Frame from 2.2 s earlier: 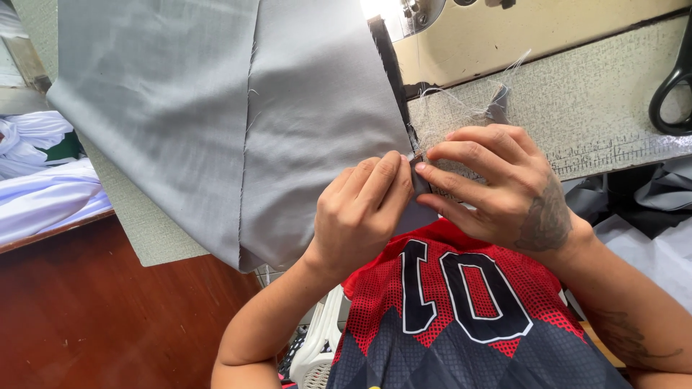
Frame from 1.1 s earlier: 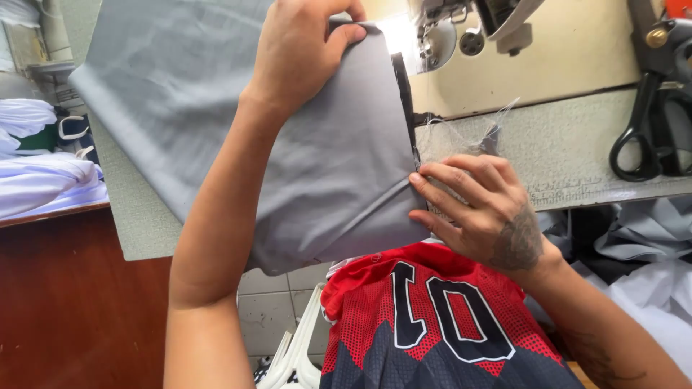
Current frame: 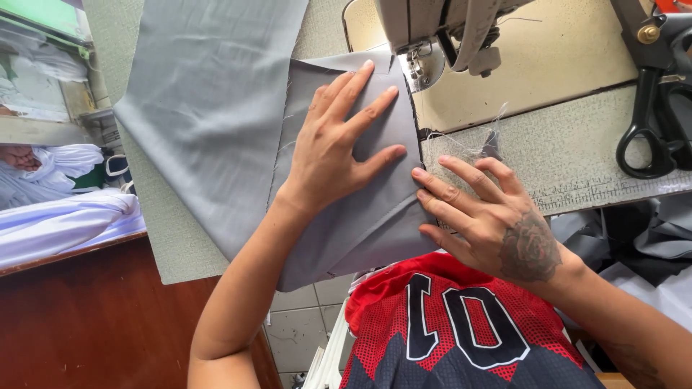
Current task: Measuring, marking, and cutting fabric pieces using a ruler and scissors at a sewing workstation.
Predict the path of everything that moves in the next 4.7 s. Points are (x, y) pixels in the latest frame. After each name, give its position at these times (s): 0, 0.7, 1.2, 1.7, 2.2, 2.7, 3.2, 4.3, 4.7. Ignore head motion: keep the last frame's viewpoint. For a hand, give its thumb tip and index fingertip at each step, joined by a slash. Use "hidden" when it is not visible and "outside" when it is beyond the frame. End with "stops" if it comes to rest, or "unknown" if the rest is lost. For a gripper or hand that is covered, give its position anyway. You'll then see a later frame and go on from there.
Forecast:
gray fabric piece with black pocket lining: (270, 140) (266, 130) (267, 112) (280, 129) (280, 147) (281, 133) (288, 128) (273, 130) (267, 129)
left hand: (403, 144)/(395, 90) (417, 137)/(395, 64) (421, 120)/(393, 52) (380, 178)/(399, 161) (388, 189)/(416, 157) (404, 182)/(425, 144) (420, 166)/(412, 169) (420, 152)/(406, 98) (423, 155)/(403, 99)
right hand: (421, 223)/(420, 195) (422, 210)/(423, 182) (424, 194)/(425, 164) (422, 190)/(425, 161) (423, 192)/(422, 157) (430, 196)/(428, 161) (429, 197)/(436, 167) (430, 200)/(423, 161) (435, 96)/(422, 77)

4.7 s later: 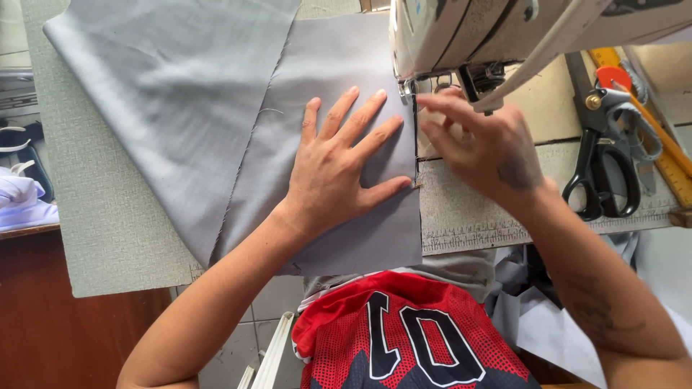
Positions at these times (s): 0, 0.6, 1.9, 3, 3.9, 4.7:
gray fabric piece with black pocket lining: (249, 130) (243, 119) (252, 105) (252, 81) (271, 95) (272, 59)
left hand: (409, 180)/(398, 122) (405, 175)/(392, 118) (404, 139)/(394, 82) (386, 114)/(398, 91) (397, 160)/(401, 107) (386, 105)/(389, 50)
right hand: (426, 124)/(418, 104) (435, 91)/(436, 77) (407, 183)/(410, 159) (410, 151)/(418, 121) (431, 195)/(415, 181) (412, 153)/(409, 124)

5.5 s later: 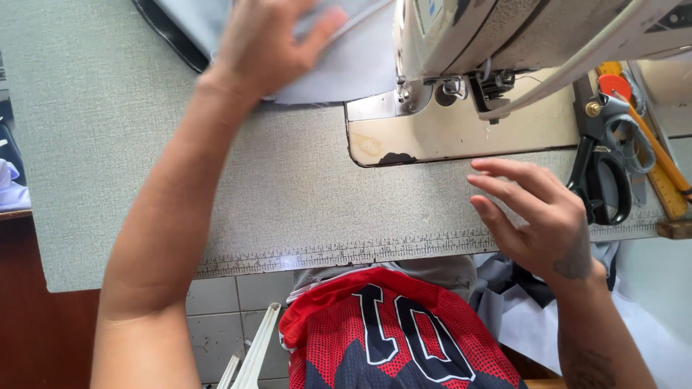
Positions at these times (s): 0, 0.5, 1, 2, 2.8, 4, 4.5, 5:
gray fabric piece with black pocket lining: (297, 54) (190, 129) (268, 200) (281, 180) (270, 149) (273, 140) (266, 122) (260, 108)
left hand: (341, 16)/(301, 33) (249, 189)/(197, 167) (388, 184)/(386, 139) (398, 145)/(396, 101) (382, 91)/(391, 65) (387, 173)/(401, 148) (389, 128)/(398, 99) (387, 96)/(385, 70)
right hand: (477, 197)/(470, 180) (476, 194)/(470, 186) (401, 204)/(403, 181) (395, 202)/(406, 166) (404, 165)/(401, 154) (412, 195)/(410, 175) (409, 154)/(408, 126) (405, 138)/(414, 100)

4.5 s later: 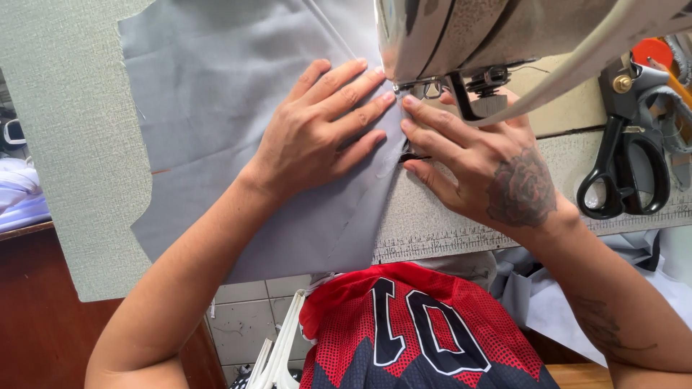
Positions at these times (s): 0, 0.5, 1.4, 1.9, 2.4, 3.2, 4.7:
gray fabric piece with black pocket lining: (254, 135) (247, 121) (234, 113) (194, 128) (132, 177) (130, 240) (187, 222)
black tailor scissors: (621, 130) (621, 130) (621, 130) (621, 130) (621, 130) (515, 227) (444, 273)
left hand: (384, 129)/(391, 97) (380, 94)/(375, 66) (370, 67)/(388, 3) (315, 41)/outside (189, 86)/(151, 28) (282, 214)/(155, 162) (356, 220)/(279, 178)
right hand: (408, 156)/(405, 125) (403, 138)/(410, 97) unknown

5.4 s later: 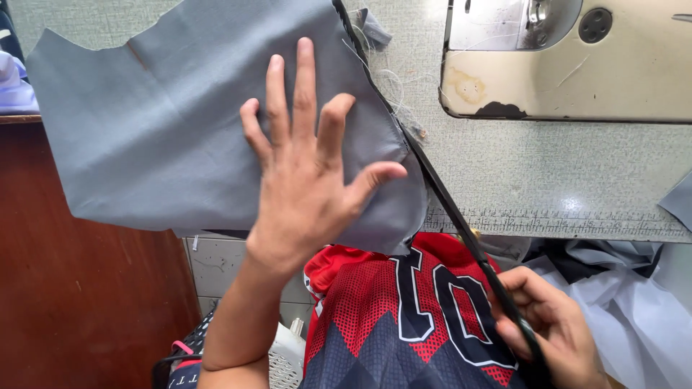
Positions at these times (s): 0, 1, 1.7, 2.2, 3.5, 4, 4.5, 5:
gray fabric piece with black pocket lining: (238, 130) (273, 131) (281, 126) (282, 130) (288, 140) (144, 75) (395, 159) (314, 149)
black tailor scissors: (476, 249) (443, 219) (435, 202) (427, 192) outside stops
left hand: (407, 170)/(353, 108) (415, 183)/(351, 97) (417, 188)/(358, 100) (421, 190)/(359, 100) (366, 246)/(407, 195) (174, 222)/(166, 179) (295, 135)/(234, 102) (317, 217)/(267, 132)
right hand: (498, 325)/(488, 298) (449, 308)/(458, 282) (438, 288)/(443, 268) (433, 275)/(447, 265) (633, 238)/(622, 219) (512, 357)/(503, 347) outside outside

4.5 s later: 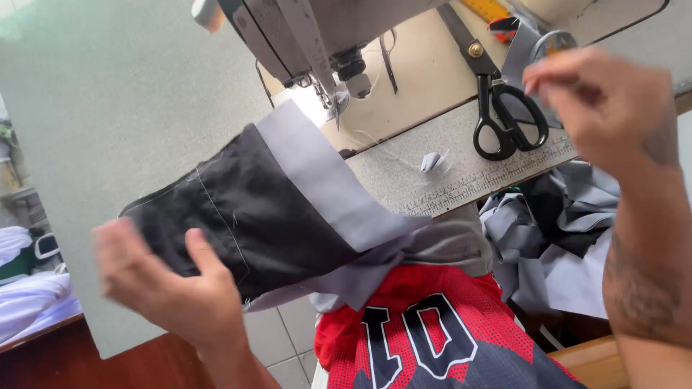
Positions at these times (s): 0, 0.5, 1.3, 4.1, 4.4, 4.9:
gray fabric piece with black pocket lining: (270, 216) (232, 234) (257, 214) (244, 225) (241, 222) (240, 229)
yellow wooden ruler: (487, 11) (487, 11) (487, 11) (546, 206) (286, 232) (256, 241)
orange tailor's chalk: (503, 29) (522, 34) hidden hidden hidden hidden
left hand: (198, 228)/(133, 223) (253, 281)/(195, 236) (273, 234)/(226, 208) (285, 199)/(254, 160) (264, 201)/(225, 171) (287, 215)/(256, 179)
right hand: (543, 85)/(523, 85) (519, 38)/(530, 32) outside (687, 302)/(652, 286) (384, 291)/(370, 286) (356, 302)/(358, 313)

